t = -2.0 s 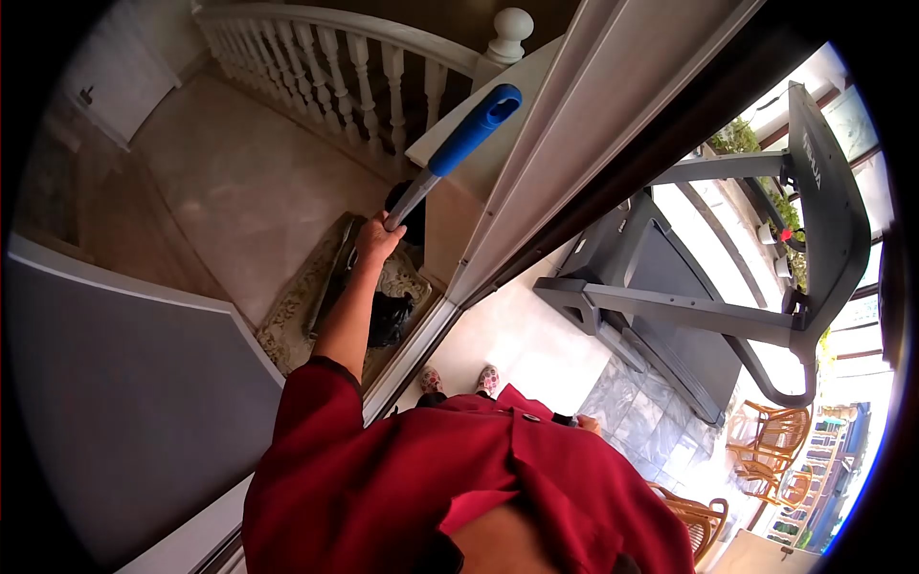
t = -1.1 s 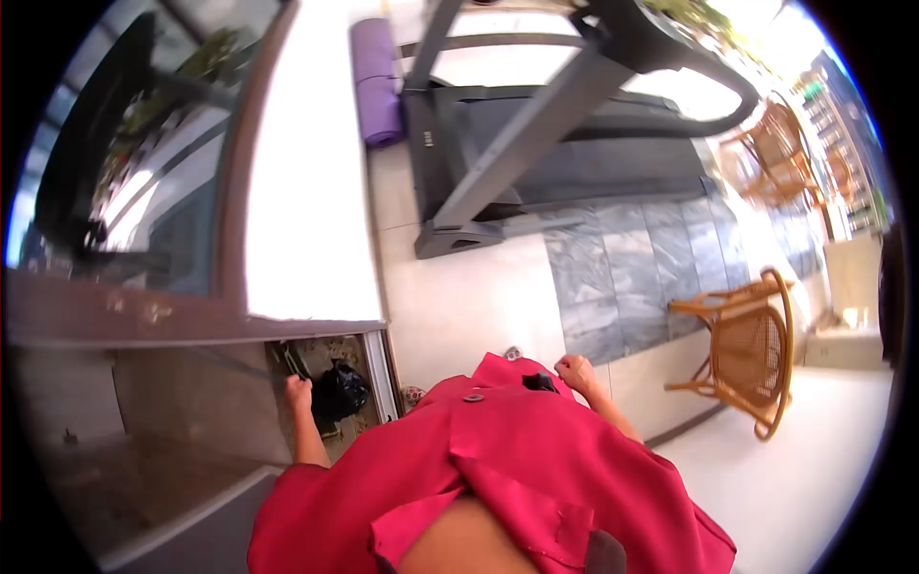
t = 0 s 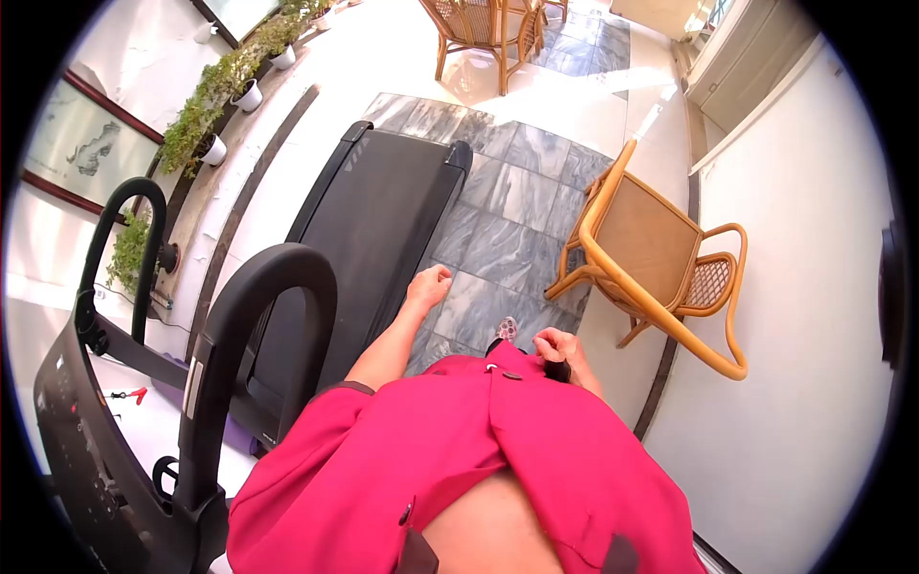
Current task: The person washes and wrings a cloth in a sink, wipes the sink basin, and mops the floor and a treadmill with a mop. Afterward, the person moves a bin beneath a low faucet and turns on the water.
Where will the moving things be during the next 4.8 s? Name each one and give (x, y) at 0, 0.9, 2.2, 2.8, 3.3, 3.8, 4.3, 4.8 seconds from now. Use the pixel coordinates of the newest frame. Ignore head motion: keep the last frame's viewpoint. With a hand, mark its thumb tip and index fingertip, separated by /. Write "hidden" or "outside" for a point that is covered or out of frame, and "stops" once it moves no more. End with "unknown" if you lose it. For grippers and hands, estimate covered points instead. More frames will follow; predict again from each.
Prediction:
cream paneled door with metal lever handle: (750, 63) (750, 63) (750, 63) (750, 63) (750, 63) (793, 79) (795, 81) (791, 87)
left hand: (447, 286)/(445, 279) (468, 74)/(468, 77) (607, 9)/(607, 11) (647, 25)/(646, 26) (693, 46)/(692, 47) (729, 60)/(727, 61) (702, 61)/(700, 61) (708, 55)/(707, 57)
right hand: (541, 339)/(539, 343) (588, 243)/(589, 255) outside outside (800, 84)/(798, 88) (827, 116)/(823, 117) (829, 119)/(825, 118) (828, 126)/(824, 125)

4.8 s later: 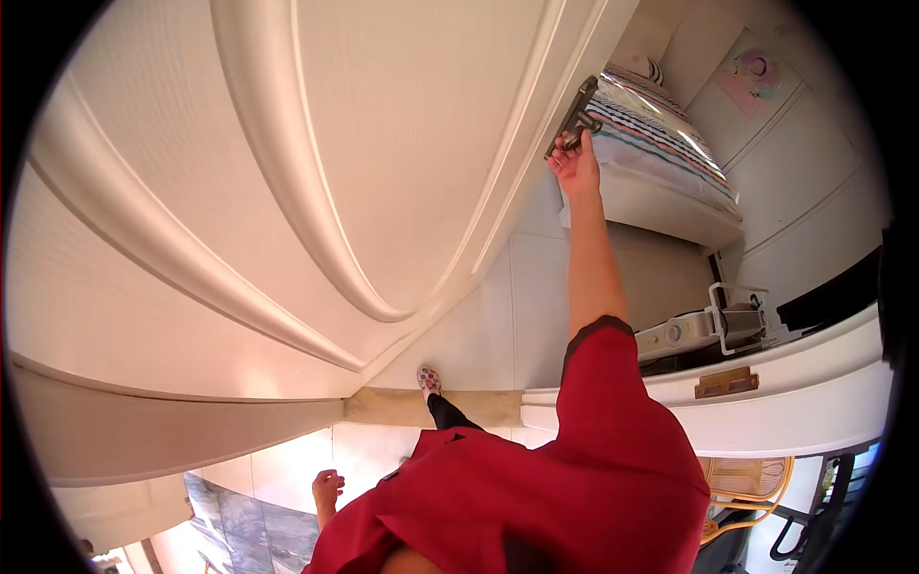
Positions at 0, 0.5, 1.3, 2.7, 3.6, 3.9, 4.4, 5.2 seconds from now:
cream paneled door with metal lever handle: (359, 187) (446, 207) (462, 289) hidden hidden hidden hidden hidden
teal collapsible basin: hidden hidden hidden (128, 222) (128, 222) (128, 222) (128, 222) (105, 247)
left hand: (334, 475)/(335, 472) (350, 516)/(350, 514) (356, 572)/(358, 570) unknown
right hand: (587, 128)/(565, 136) (672, 301)/(672, 307) (683, 413)/(675, 416) unknown

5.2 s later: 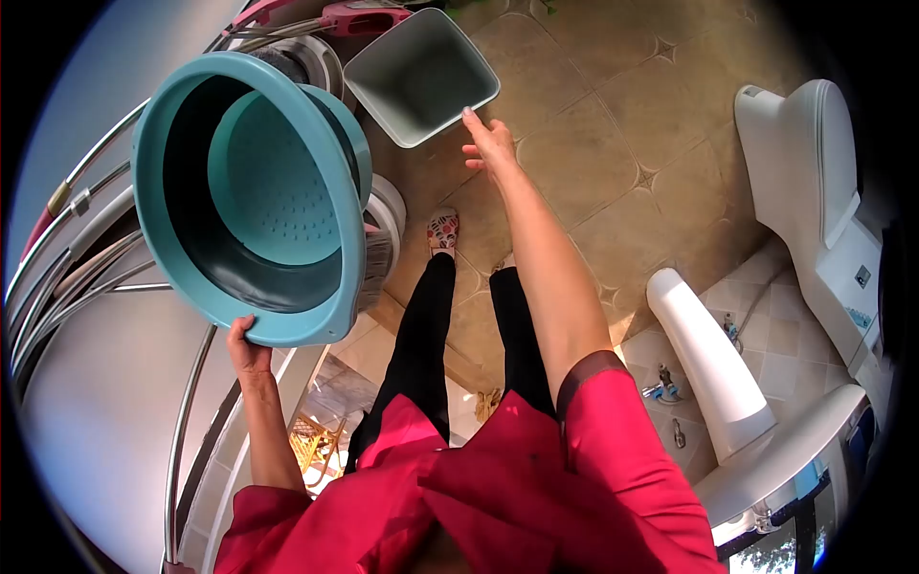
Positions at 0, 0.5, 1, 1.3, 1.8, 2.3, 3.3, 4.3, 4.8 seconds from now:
teal collapsible basin: (256, 199) (298, 169) (811, 147) hidden (861, 180) (882, 310) stops
white square plastic bin: (421, 79) (499, 150) (611, 314) (630, 323) (626, 294) (573, 341) (626, 364) (637, 349) (637, 349)
left hand: (248, 317)/(249, 307) (271, 311)/(271, 315) (685, 172)/(671, 158) (850, 172)/(839, 163) (866, 177)/(852, 163) (855, 397)/(860, 370) (772, 495)/(781, 480) (745, 512)/(750, 496) (748, 513)/(750, 495)
right hand: (465, 115)/(488, 128) (531, 201)/(524, 201) (630, 388)/(623, 383) (651, 402)/(643, 397) (658, 380)/(647, 377) (599, 408)/(587, 403) (635, 400)/(629, 389) (667, 436)/(661, 423) (672, 427)/(672, 426)

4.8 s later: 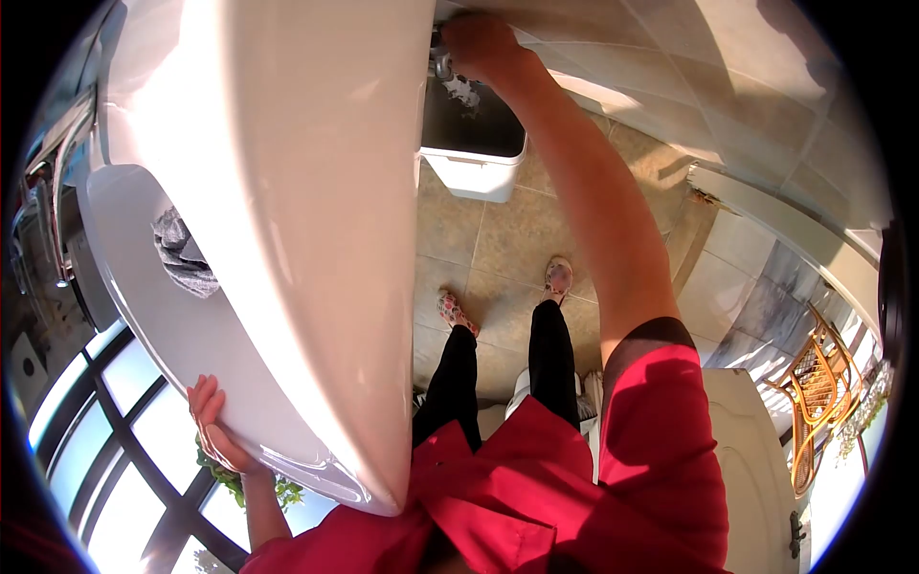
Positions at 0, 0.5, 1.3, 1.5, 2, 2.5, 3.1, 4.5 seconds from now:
small metal tap handle: (447, 43) (441, 80) stops
left hand: (217, 424)/(224, 395) (209, 425)/(220, 398) (212, 401)/(219, 381) (214, 376)/(217, 361) (320, 419)/(303, 372) (318, 437)/(304, 395) (289, 435)/(294, 388) (281, 424)/(299, 390)
right hand: (449, 58)/(454, 43) (577, 213)/(584, 204) (599, 445)/(600, 442) (599, 464)/(595, 464) (619, 460)/(623, 457) (695, 433)/(689, 431) (686, 424)/(682, 421) unknown

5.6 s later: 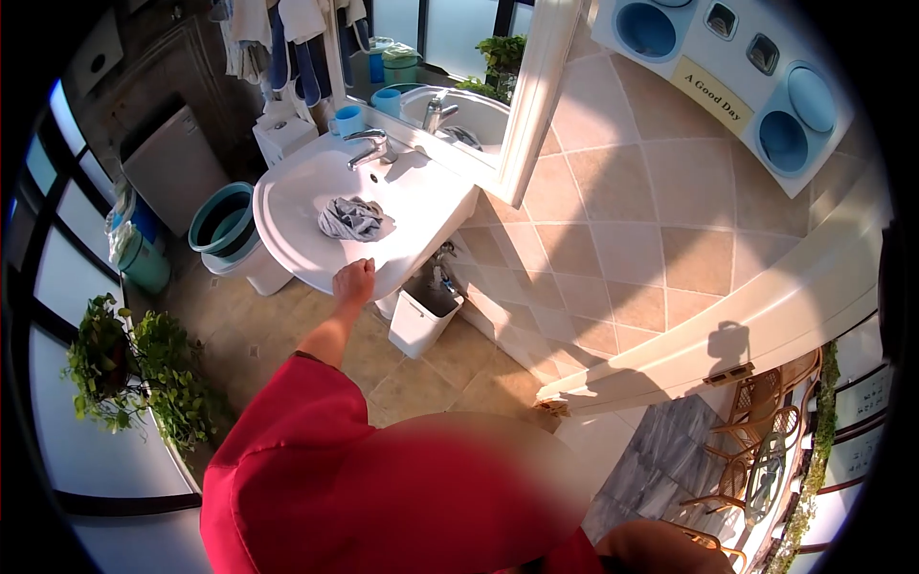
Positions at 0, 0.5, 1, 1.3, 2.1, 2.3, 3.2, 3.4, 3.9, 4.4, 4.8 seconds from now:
gray cloth: (352, 220) (352, 220) (352, 220) (352, 220) (352, 220) (352, 220) (346, 221) (351, 224) (326, 219) (339, 231) (340, 231)

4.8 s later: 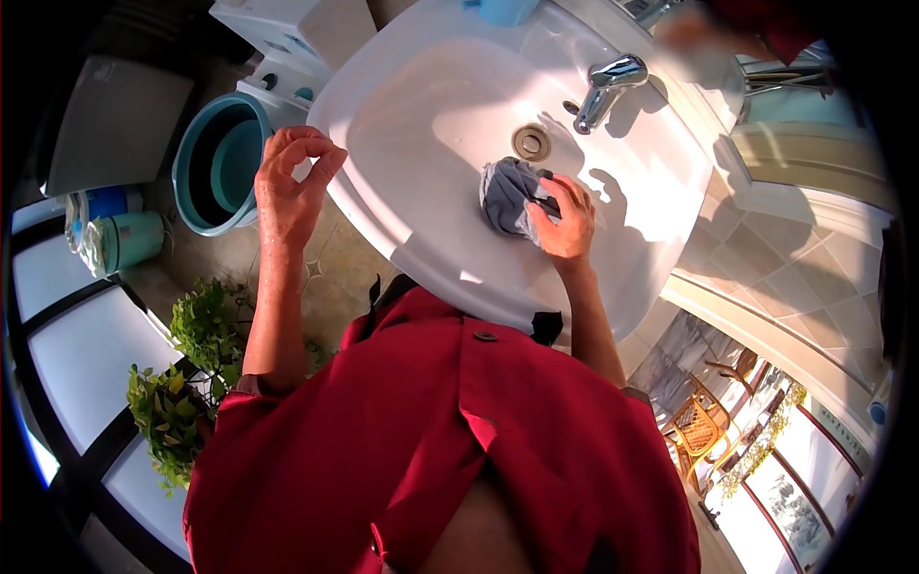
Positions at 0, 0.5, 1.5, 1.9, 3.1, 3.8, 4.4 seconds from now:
gray cloth: (517, 198) (533, 205) (533, 205) (530, 205) (740, 7) hidden (765, 74)
left hand: (339, 157)/(331, 152) (408, 258)/(403, 248) (539, 294)/(539, 289) (549, 243)/(582, 203) (754, 24)/outside unknown
right hand: (534, 206)/(545, 183) (442, 263)/(446, 252) (671, 347)/(667, 345) (662, 447)/(678, 452) (622, 382)/(630, 377) (614, 368)/(620, 365) (611, 360)/(613, 356)

